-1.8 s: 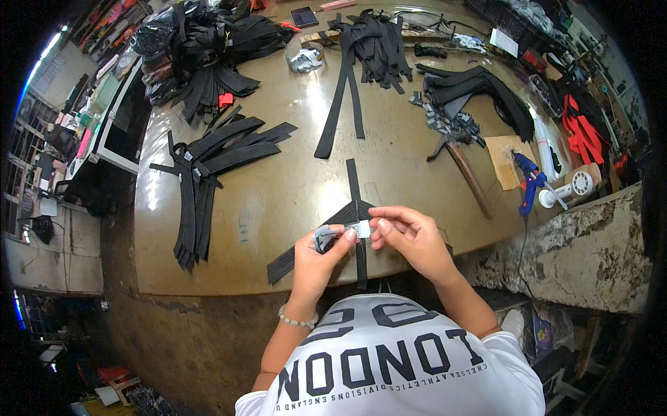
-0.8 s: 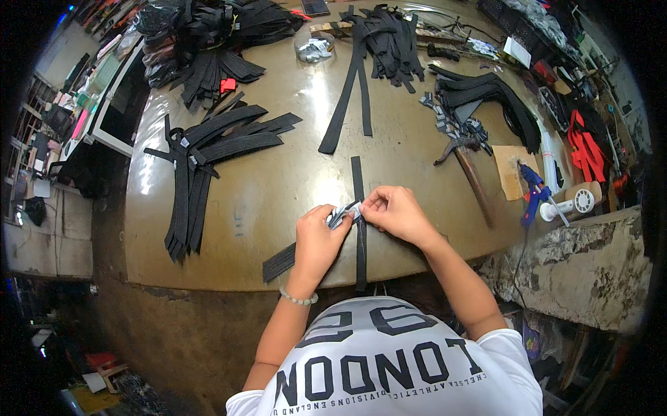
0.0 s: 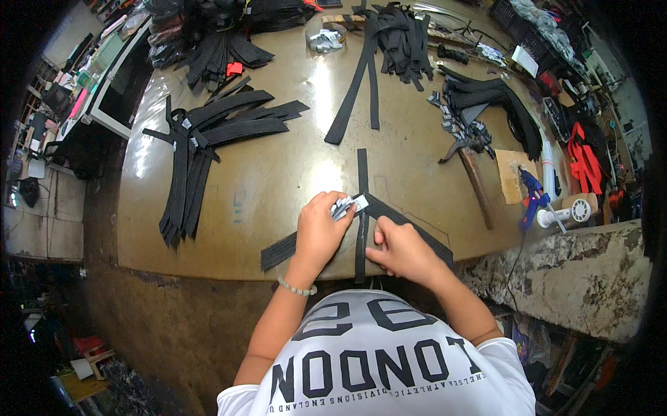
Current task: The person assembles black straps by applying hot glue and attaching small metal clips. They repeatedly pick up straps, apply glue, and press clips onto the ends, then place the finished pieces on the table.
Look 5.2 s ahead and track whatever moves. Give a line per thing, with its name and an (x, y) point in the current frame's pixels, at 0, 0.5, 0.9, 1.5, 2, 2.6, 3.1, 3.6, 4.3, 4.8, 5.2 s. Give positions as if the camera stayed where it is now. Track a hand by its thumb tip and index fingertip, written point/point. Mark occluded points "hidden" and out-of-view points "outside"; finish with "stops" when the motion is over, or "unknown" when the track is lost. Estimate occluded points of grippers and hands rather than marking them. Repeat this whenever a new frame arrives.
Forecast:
bundle of grey-white labels: (341, 208) (342, 211) (357, 211) (335, 217) (337, 214) (212, 98) (280, 109) (370, 119) (337, 240) (356, 267) (357, 271)
black Y-shaped strap assembly: (366, 205) (366, 203) (370, 203) (363, 202) (363, 202) (254, 71) (185, 128) stops
claw hammer with wooden handle: (471, 173) (471, 173) (471, 173) (462, 175) (390, 226) (467, 191) stops
narrow black strap: (373, 92) (373, 92) (373, 92) (373, 92) (373, 92) (373, 92) (373, 92) (367, 83) (371, 168) (360, 174) (358, 177)
left hand: (354, 206)/(344, 202) (354, 209)/(347, 201) (362, 215)/(360, 194) (336, 223)/(339, 201) (336, 224)/(338, 206) (217, 103)/(215, 92) (291, 107)/(287, 100) (365, 128)/(356, 122) (357, 238)/(353, 244) (360, 270)/(360, 255) (368, 276)/(366, 252)
right hand: (368, 252)/(384, 243) (365, 188)/(363, 184) (371, 175)/(363, 165) (454, 201)/(458, 200) (395, 240)/(407, 241) (466, 204)/(476, 205) unknown

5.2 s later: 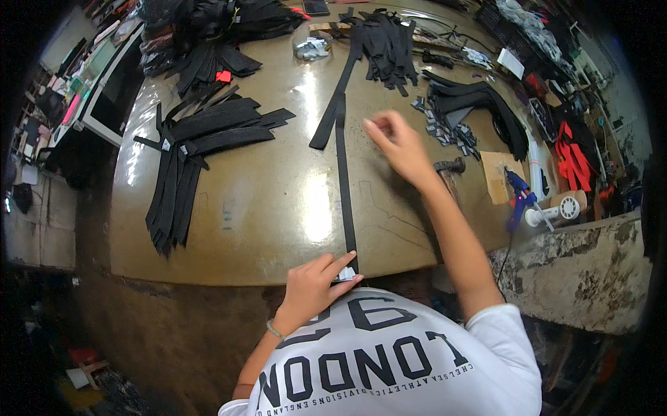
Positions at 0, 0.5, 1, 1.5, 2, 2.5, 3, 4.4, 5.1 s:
bundle of grey-white labels: (345, 275) (346, 279) (345, 280) (343, 281) (335, 282) (334, 287) (340, 284) (340, 230) (333, 213)
blue hot glue gun: (520, 196) (518, 178) (390, 193) (379, 184) (524, 200) (524, 198) (525, 197) (525, 197) (524, 202)
wide black V-shaped strap: hidden hidden hidden hidden hidden (481, 93) (477, 29) (346, 198) (352, 200)
left hand: (356, 280)/(353, 256) (354, 282)/(352, 264) (355, 283)/(353, 264) (354, 283)/(352, 265) (346, 284)/(343, 266) (346, 287)/(343, 271) (349, 287)/(350, 268) (341, 236)/(345, 217) (328, 221)/(341, 194)
right hand: (362, 129)/(374, 126) (507, 174)/(519, 172) (387, 202)/(400, 180) (381, 196)/(383, 172) (512, 222)/(514, 234) (481, 89)/(484, 84) (498, 43)/(493, 36) (353, 207)/(349, 195) (523, 209)/(529, 215)

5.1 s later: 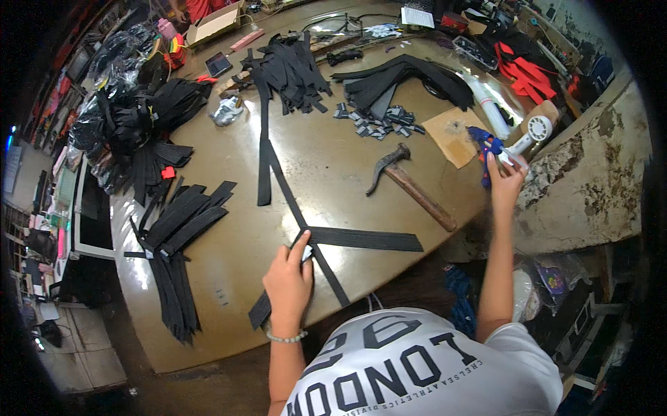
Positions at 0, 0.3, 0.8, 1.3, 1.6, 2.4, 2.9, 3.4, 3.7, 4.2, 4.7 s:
bundle of grey-white labels: (306, 253) (303, 254) (308, 251) (308, 251) (304, 254) (301, 255) (302, 274) (281, 260) (280, 256) (284, 253) (295, 251)
blue hot glue gun: (489, 149) (469, 119) (326, 200) (343, 225) (446, 136) (492, 150) stops
small dark folded tag: hidden hidden hidden hidden hidden (361, 126) (321, 258) (323, 235) stops
left hand: (306, 261)/(306, 233) (306, 254)/(298, 233) (310, 257)/(302, 234) (311, 257)/(303, 233) (306, 259)/(299, 236) (306, 258)/(299, 244) (321, 264)/(314, 260) (295, 249)/(292, 256) (291, 247)/(284, 257) (296, 246)/(286, 243) (307, 244)/(295, 242)
right hand: (493, 155)/(503, 156) (459, 120)/(471, 116) (330, 213)/(337, 189) (345, 241)/(346, 212) (440, 146)/(447, 143) (363, 131)/(361, 124) (327, 266)/(311, 252) (326, 235)/(326, 232) (327, 239)/(326, 235) (334, 237)/(332, 233) (333, 239)/(330, 236)

